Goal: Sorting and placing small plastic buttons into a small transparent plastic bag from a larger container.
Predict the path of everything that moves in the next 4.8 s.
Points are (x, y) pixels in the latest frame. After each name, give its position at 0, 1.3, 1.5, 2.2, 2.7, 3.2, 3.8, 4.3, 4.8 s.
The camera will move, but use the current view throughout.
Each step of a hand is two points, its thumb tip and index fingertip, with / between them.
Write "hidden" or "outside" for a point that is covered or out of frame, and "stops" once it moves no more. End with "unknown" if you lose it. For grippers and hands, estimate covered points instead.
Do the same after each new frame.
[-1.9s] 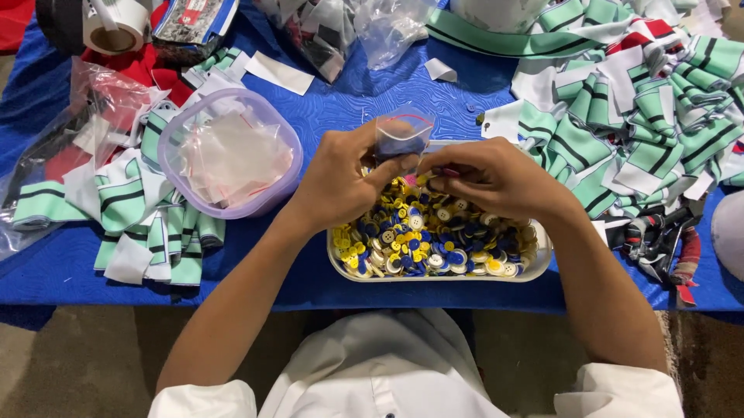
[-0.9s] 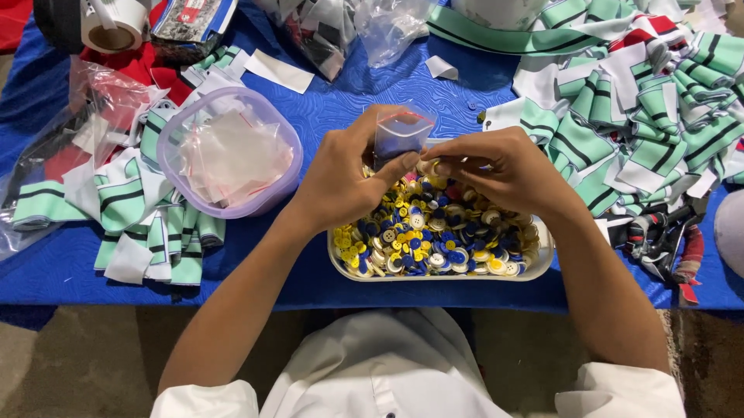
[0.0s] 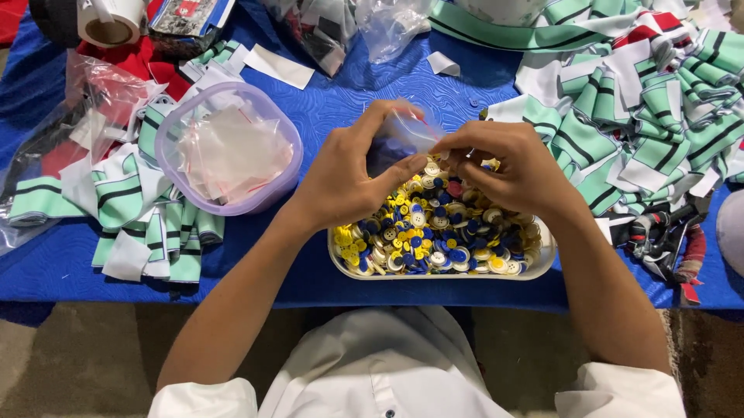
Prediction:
small transparent zip bag: (405, 137) (405, 143) (406, 143) (406, 144) (407, 147) (410, 155) (419, 174) (418, 173) (417, 158)
left hand: (427, 161)/(424, 112) (428, 167)/(423, 140) (430, 166)/(425, 140) (428, 166)/(423, 141) (428, 167)/(421, 144) (433, 176)/(426, 146) (436, 193)/(434, 159) (437, 190)/(433, 159) (425, 188)/(429, 142)
right hand: (453, 159)/(434, 150) (458, 170)/(433, 162) (459, 161)/(435, 154) (448, 181)/(428, 167) (443, 179)/(428, 168) (453, 168)/(443, 158) (451, 165)/(447, 153) (450, 167)/(449, 149) (470, 140)/(469, 126)

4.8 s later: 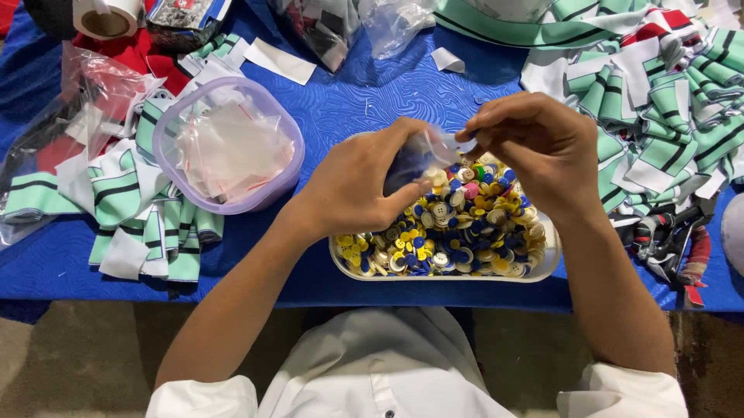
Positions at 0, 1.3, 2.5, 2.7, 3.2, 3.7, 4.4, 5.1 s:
small transparent zip bag: (421, 157) (422, 153) (428, 146) (425, 153) (417, 132) (415, 130) (417, 144) (415, 138)
left hand: (429, 188)/(433, 140) (429, 175)/(431, 154) (427, 174)/(433, 151) (423, 174)/(423, 152) (427, 170)/(434, 122) (426, 161)/(429, 134) (428, 169)/(433, 148) (430, 169)/(428, 148)
right hand: (475, 138)/(475, 124) (452, 166)/(444, 141) (460, 157)/(453, 139) (463, 160)/(451, 140) (476, 145)/(471, 123) (426, 220)/(420, 182) (441, 192)/(425, 175) (446, 175)/(428, 166)

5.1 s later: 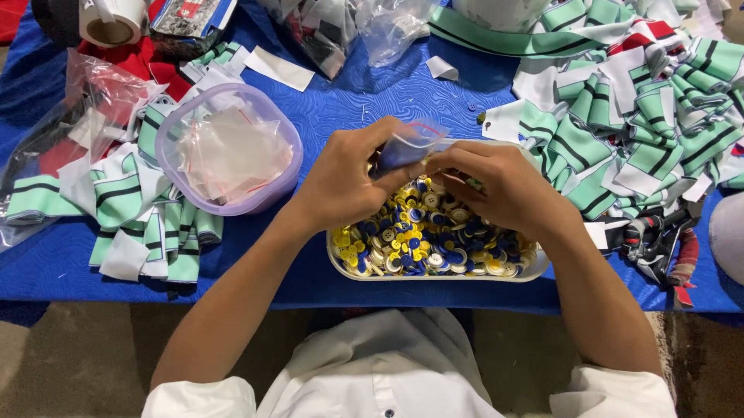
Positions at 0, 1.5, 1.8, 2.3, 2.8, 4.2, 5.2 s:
left hand: (424, 173)/(422, 153) (429, 161)/(430, 137) (424, 161)/(427, 138) (417, 152)/(425, 138) (424, 160)/(424, 153) (420, 178)/(428, 129) (422, 167)/(426, 143)
right hand: (440, 180)/(423, 170) (452, 161)/(438, 152) (451, 166)/(440, 146) (464, 149)/(450, 129) (469, 147)/(448, 128) (424, 232)/(412, 211) (442, 187)/(426, 174)

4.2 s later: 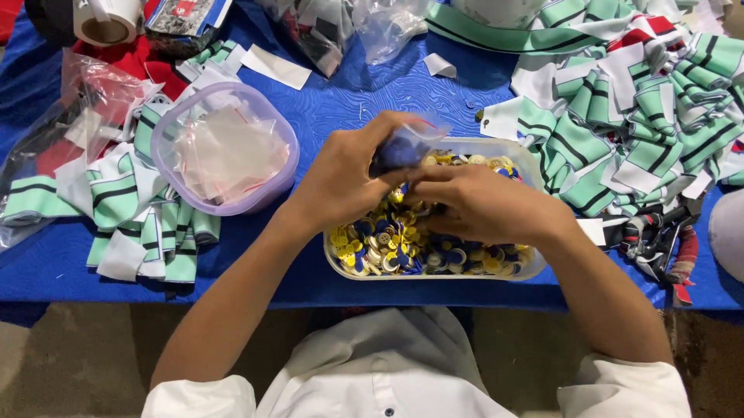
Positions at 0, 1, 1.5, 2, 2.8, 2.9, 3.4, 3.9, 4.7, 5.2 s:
small transparent zip bag: (409, 144) (407, 141) (405, 148) (404, 151) (403, 150) (403, 149) (403, 149) (409, 160) (403, 149) (411, 136)
left hand: (416, 176)/(424, 126) (418, 165)/(422, 141) (429, 169)/(418, 149) (430, 170)/(413, 152) (431, 172)/(414, 152) (431, 170)/(415, 150) (427, 172)/(415, 145) (431, 180)/(412, 163) (422, 177)/(421, 135) (423, 166)/(425, 106)
right hand: (421, 230)/(409, 209) (439, 184)/(423, 172) (441, 176)/(425, 168) (458, 149)/(435, 143) (442, 177)/(423, 143) (440, 175)/(422, 149) (447, 167)/(428, 156) (454, 151)/(444, 139) (438, 178)/(435, 174) (426, 219)/(410, 202)

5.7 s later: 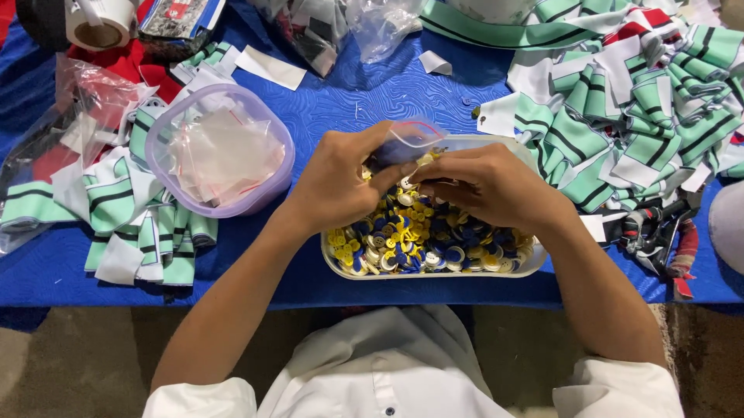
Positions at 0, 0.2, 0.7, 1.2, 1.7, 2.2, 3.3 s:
small transparent zip bag: (407, 142) (407, 144) (404, 152) (400, 151) (395, 152) (390, 146) (409, 173)
left hand: (413, 172)/(425, 136) (415, 169)/(423, 139) (417, 168)/(422, 155) (419, 162)/(422, 151) (416, 160)/(416, 157) (417, 154)/(413, 135) (425, 192)/(416, 170)
right hand: (428, 188)/(409, 182) (426, 183)/(409, 178) (429, 178)/(413, 174) (436, 174)/(414, 168) (444, 168)/(426, 164) (453, 153)/(429, 144) (444, 176)/(436, 159)

